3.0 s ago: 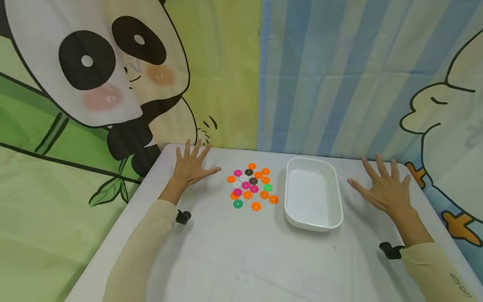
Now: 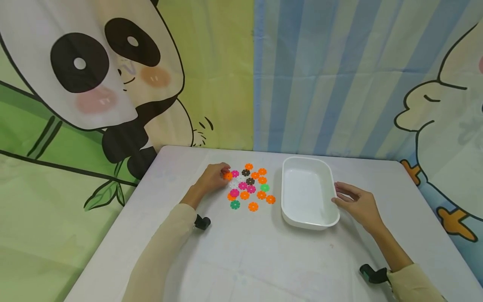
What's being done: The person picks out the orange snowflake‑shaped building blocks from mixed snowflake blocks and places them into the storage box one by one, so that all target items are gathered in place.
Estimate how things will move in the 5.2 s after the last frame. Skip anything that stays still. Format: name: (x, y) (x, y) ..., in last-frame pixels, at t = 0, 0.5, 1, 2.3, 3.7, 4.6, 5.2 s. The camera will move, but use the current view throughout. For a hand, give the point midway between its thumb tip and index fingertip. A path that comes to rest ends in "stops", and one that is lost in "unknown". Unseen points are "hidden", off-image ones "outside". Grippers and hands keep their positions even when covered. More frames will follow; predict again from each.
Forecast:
orange snowflake block: (228, 176) (233, 170) (254, 158) (313, 164) (314, 183) stops
left hand: (227, 176) (233, 171) (254, 159) (312, 164) (312, 183) (293, 155) (250, 167)
right hand: (334, 192) (335, 193) (335, 193) (333, 193) (330, 203) stops

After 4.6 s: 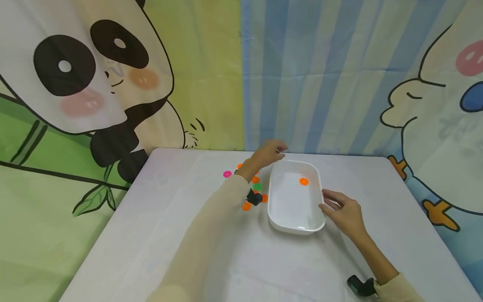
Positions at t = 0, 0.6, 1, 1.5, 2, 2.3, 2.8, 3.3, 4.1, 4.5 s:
orange snowflake block: (240, 166) (241, 166) (242, 166) (242, 168) (243, 166) (237, 163) (232, 168) (239, 161) (289, 171) (300, 179)
left hand: (284, 154) (242, 167) (242, 167) (242, 167) (243, 166) (237, 164) (233, 171) (241, 162) (289, 172) (302, 182)

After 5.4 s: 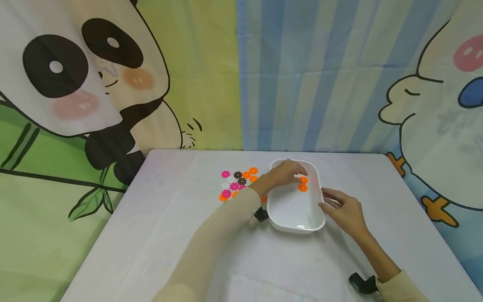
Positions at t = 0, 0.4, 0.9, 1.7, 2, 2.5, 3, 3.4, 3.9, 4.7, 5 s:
orange snowflake block: (254, 170) (254, 170) (254, 171) (253, 169) (253, 168) (263, 160) (287, 170) (301, 185) (305, 195) stops
left hand: (303, 179) (270, 155) (254, 169) (254, 169) (253, 168) (264, 161) (288, 172) (303, 188) (306, 196) (289, 172) (261, 166)

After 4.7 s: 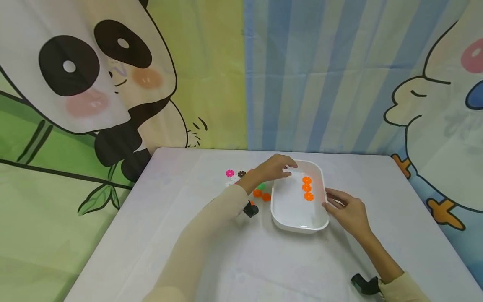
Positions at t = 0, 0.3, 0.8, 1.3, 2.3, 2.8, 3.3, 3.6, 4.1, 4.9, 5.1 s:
orange snowflake block: (250, 172) (250, 173) (250, 174) (251, 174) (254, 173) (255, 166) (256, 166) (256, 170) (255, 169) (260, 165) (269, 167)
left hand: (293, 172) (265, 166) (253, 174) (253, 175) (254, 171) (253, 170) (256, 167) (254, 171) (254, 169) (260, 166) (268, 168)

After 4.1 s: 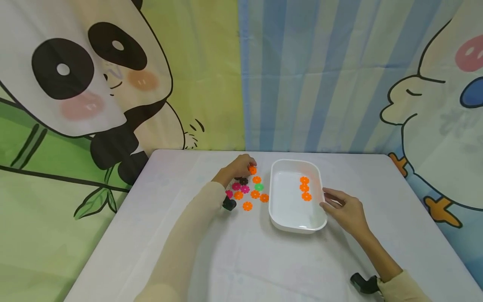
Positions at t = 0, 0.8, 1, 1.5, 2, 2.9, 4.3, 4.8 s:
orange snowflake block: (253, 169) (257, 165) (266, 167) (293, 186) (307, 202) (308, 207) stops
left hand: (252, 170) (257, 166) (265, 168) (292, 187) (307, 203) (306, 205) (270, 166) (256, 179)

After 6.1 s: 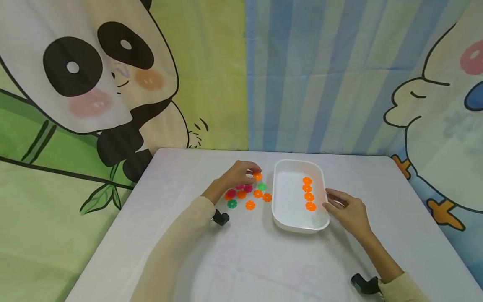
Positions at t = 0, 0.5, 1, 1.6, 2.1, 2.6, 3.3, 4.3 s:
orange snowflake block: (257, 176) (278, 184) (295, 196) (313, 213) stops
left hand: (257, 177) (277, 185) (295, 198) (314, 214) (313, 216) (313, 217) (305, 198) (272, 171)

